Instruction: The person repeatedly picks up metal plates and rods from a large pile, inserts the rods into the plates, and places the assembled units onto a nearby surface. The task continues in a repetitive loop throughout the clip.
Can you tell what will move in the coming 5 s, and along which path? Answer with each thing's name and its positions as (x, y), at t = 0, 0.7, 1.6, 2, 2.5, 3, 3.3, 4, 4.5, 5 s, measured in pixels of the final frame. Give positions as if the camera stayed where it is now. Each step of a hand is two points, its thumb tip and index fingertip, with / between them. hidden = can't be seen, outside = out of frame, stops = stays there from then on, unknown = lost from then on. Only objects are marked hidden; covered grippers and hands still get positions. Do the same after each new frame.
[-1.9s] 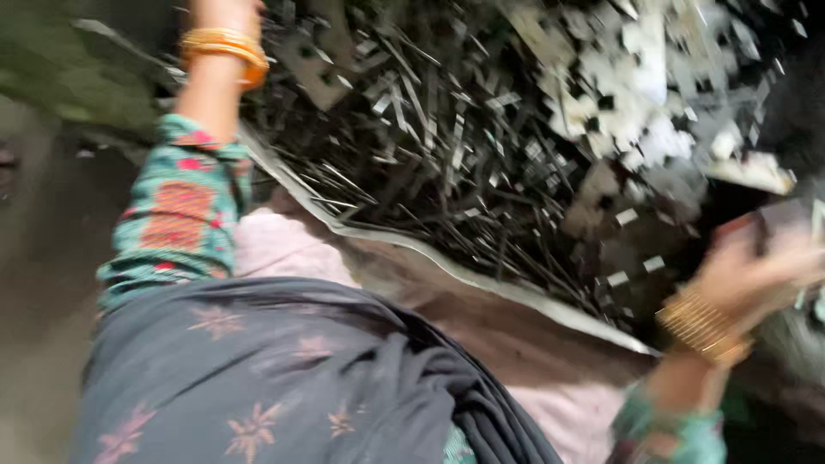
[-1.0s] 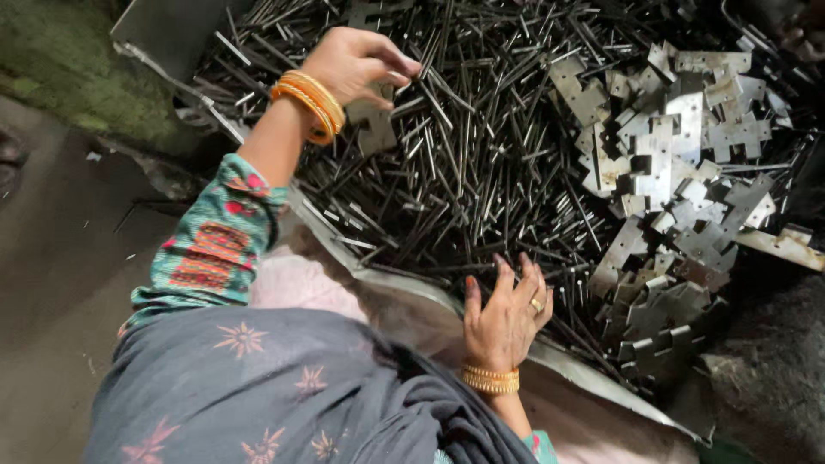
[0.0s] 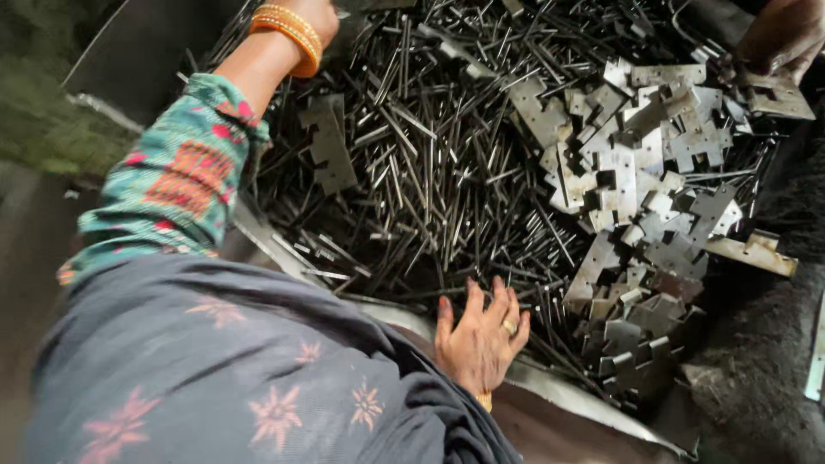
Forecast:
notched metal hinge plate: hidden (467, 281) (547, 339) (505, 365) (580, 240) (679, 449) (602, 407) (523, 374) (503, 384) outside
notched metal hinge plate: hidden hidden (478, 214) (478, 214) (478, 214) (478, 214) (478, 214) (478, 214) (478, 214) (492, 204)
thin metal rod: hidden hidden hidden hidden (592, 212) (694, 431) (610, 383) hidden hidden hidden
grey metal hinge leaf: hidden hidden hidden hidden hidden hidden (581, 312) (517, 361) (500, 380) outside
left hand: (332, 14)/(330, 10) (458, 281)/(469, 274) (494, 354)/(495, 326) (512, 370)/(516, 363) (506, 337)/(508, 331) (606, 311)/(594, 302) (565, 305)/(570, 294) (520, 350)/(530, 304) (480, 381)/(486, 366) (483, 237)/(483, 217)
right hand: (446, 302)/(476, 283) (506, 333)/(515, 313) (615, 328)/(586, 302) (523, 373)/(526, 343) (584, 241)/(587, 248) (708, 426)/(693, 404) (611, 386)/(605, 361) (524, 359)/(527, 331) (520, 396)/(527, 368) (824, 390)/outside

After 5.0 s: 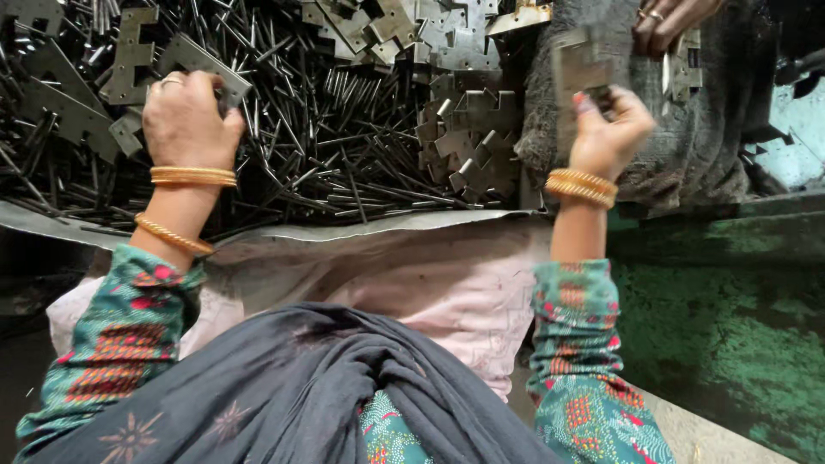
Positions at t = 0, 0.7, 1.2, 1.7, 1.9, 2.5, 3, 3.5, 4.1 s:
notched metal hinge plate: (580, 77) (603, 70) stops
notched metal hinge plate: (206, 71) (224, 168) (396, 138) (574, 137) (536, 196) (426, 188) (429, 183) (676, 71) (635, 101)
notched metal hinge plate: hidden hidden (279, 117) (279, 117) (279, 117) (279, 117) (279, 117) (257, 95) (410, 126)
thin metal rod: hidden hidden hidden (523, 142) (515, 199) (412, 170) hidden hidden hidden
grey metal hinge leaf: hidden hidden hidden hidden (476, 47) (401, 188) (425, 177) hidden hidden
left hand: (234, 114)/(215, 91) (209, 136)/(202, 135) (252, 170)/(254, 156) (464, 95)/(466, 91) (493, 88)/(486, 87) (404, 204)/(394, 186) (393, 174)/(385, 168) (312, 128)/(311, 130) (289, 153)/(285, 143)
right hand: (577, 95)/(599, 86) (300, 194)/(308, 145) (393, 135)/(396, 133) (573, 113)/(563, 107) (542, 173)/(530, 162) (432, 173)/(411, 160) (464, 192)/(462, 172) (651, 40)/(719, 22) (400, 143)/(409, 128)

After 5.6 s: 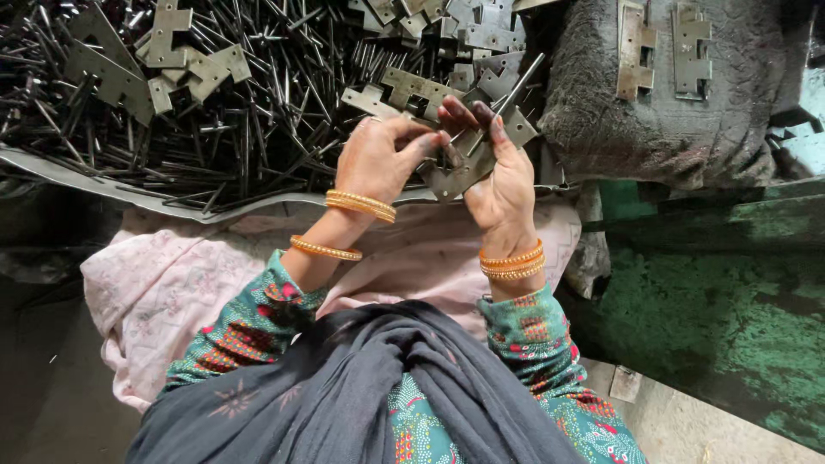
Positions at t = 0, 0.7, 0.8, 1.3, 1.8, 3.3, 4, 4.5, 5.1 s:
notched metal hinge plate: (482, 157) (463, 156) (438, 153) (105, 256) (106, 295) (341, 226) (314, 210) (715, 64) (671, 73)
notched metal hinge plate: (217, 70) (217, 70) (217, 70) (217, 70) (217, 70) (217, 70) hidden hidden (330, 80)
thin metal rod: (509, 98) (491, 96) (462, 88) (50, 184) (23, 245) hidden hidden hidden hidden
left hand: (433, 140)/(428, 134) (409, 190)/(395, 176) (385, 199)/(369, 169) (71, 271)/(64, 277) outside (368, 189)/(384, 166) (283, 188)/(297, 189) (137, 70)/(144, 69) (209, 142)/(202, 124)
right hand: (502, 119)/(477, 108) (473, 117)/(450, 115) (445, 116)/(423, 118) (67, 234)/(57, 244) (83, 288)/(66, 294) (399, 168)/(329, 156) (322, 212)/(314, 186) (708, 67)/(755, 61) (347, 103)/(324, 95)

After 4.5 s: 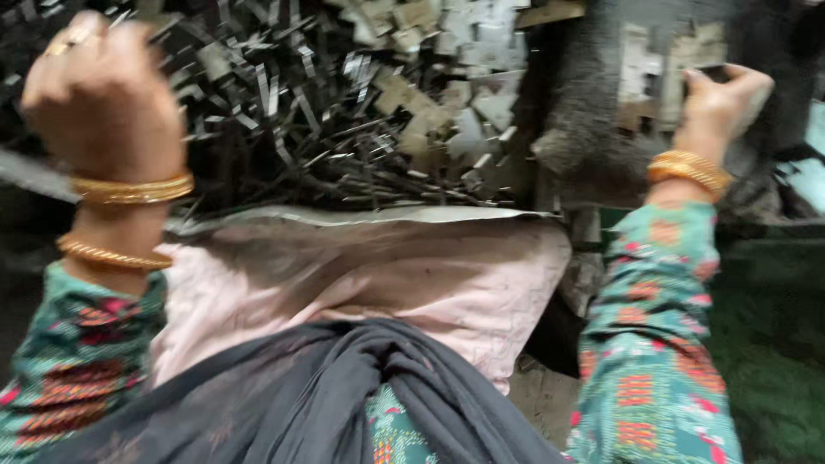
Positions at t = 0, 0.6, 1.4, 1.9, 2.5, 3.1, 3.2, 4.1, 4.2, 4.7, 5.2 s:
notched metal hinge plate: (696, 67) (654, 72) stops
notched metal hinge plate: hidden (336, 85) (486, 164) (361, 180) (297, 177) (705, 51) (746, 59) (700, 65) stops
notched metal hinge plate: hidden (155, 89) (155, 89) (155, 89) (155, 89) (208, 63) (199, 43) (405, 143) (401, 142) (555, 203) (396, 198)
grey metal hinge leaf: hidden hidden (388, 103) (330, 158) (303, 169) (702, 47) (748, 53) hidden hidden hidden hidden
grey metal hinge leaf: hidden hidden hidden hidden hidden hidden hidden hidden hidden (458, 101) (383, 174)
left hand: (131, 76)/(138, 75) (209, 149)/(201, 131) (375, 111)/(354, 95) (315, 114)/(319, 107) (299, 194)/(302, 194) (188, 63)/(187, 59) (188, 58)/(187, 53) (289, 169)/(291, 156) (324, 157)/(327, 145) (453, 142)/(459, 136) (386, 222)/(389, 199)
right hand: (690, 70)/(733, 65) (347, 108)/(324, 100) (497, 139)/(477, 132) (384, 147)/(343, 147) (313, 149)/(334, 119) (692, 73)/(730, 70) (737, 63)/(772, 66) (427, 146)/(430, 144) (423, 149)/(425, 146) (557, 183)/(543, 171) (426, 166)/(379, 162)

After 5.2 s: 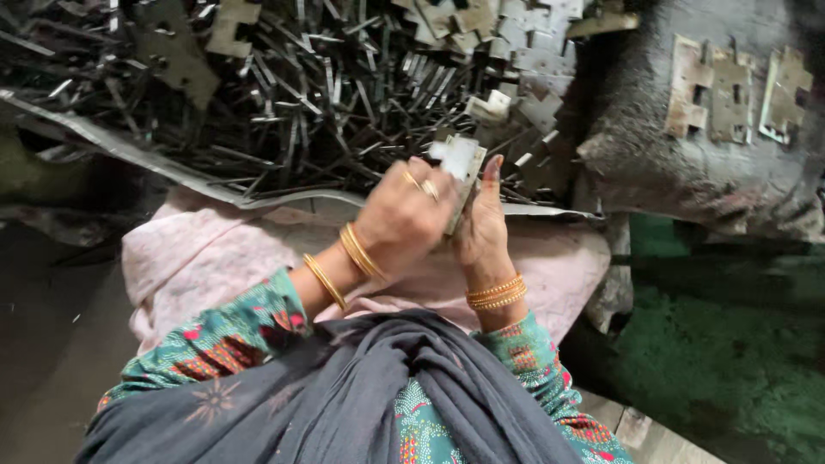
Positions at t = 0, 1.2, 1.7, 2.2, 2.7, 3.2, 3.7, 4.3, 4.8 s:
notched metal hinge plate: (462, 180) (704, 57) (675, 68) (658, 50) (658, 50) hidden hidden hidden hidden
notched metal hinge plate: (233, 26) outside (297, 30) (412, 113) (354, 119) (545, 138) (397, 154) (331, 168) (696, 104)
grey metal hinge leaf: (451, 157) (707, 59) (680, 64) hidden hidden hidden hidden hidden hidden
left hand: (447, 204)/(453, 182) (234, 30)/(225, 24) (287, 18)/(285, 20) (405, 88)/(408, 106) (283, 94)/(299, 103) (466, 93)/(453, 91) (389, 121)/(381, 101) (294, 121)/(299, 113) (169, 61)/(163, 54)
right hand: (487, 159)/(441, 151) (685, 77)/(722, 67) (678, 77)/(714, 78) (458, 134)/(469, 76) (381, 114)/(381, 114) (550, 119)/(546, 109) (426, 125)/(399, 118) (382, 163)/(384, 152) (707, 106)/(735, 115)

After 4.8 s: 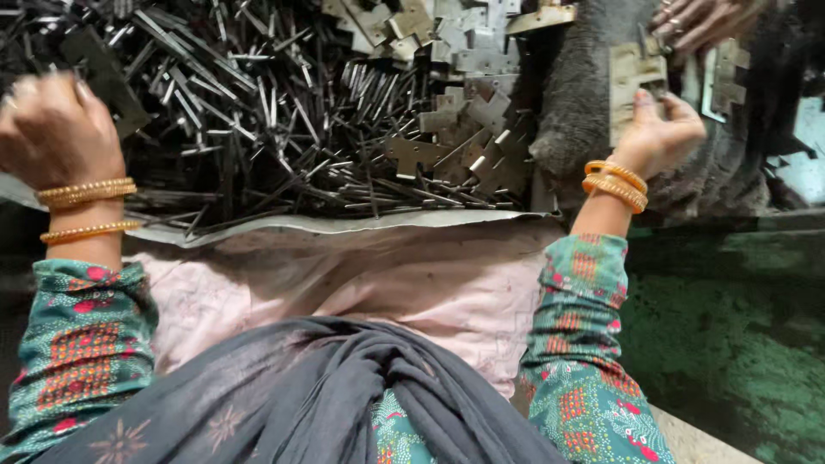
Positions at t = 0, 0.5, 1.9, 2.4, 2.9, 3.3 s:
notched metal hinge plate: (635, 90) (558, 90) stops
dark notched hinge plate: (107, 84) (339, 180) (345, 164) (290, 196) (712, 59) (648, 93)
dark notched hinge plate: (55, 63) (55, 63) (55, 63) (76, 61) (96, 59) (279, 206)
left hand: (80, 101)/(72, 95) (274, 159)/(270, 141) (310, 210)/(301, 189) (185, 132)/(195, 131) (102, 94)/(95, 93) (285, 168)/(287, 161)
right hand: (648, 86)/(675, 91) (317, 175)/(304, 163) (334, 151)/(320, 133) (328, 185)/(328, 172) (718, 65)/(742, 78) (443, 162)/(446, 140)

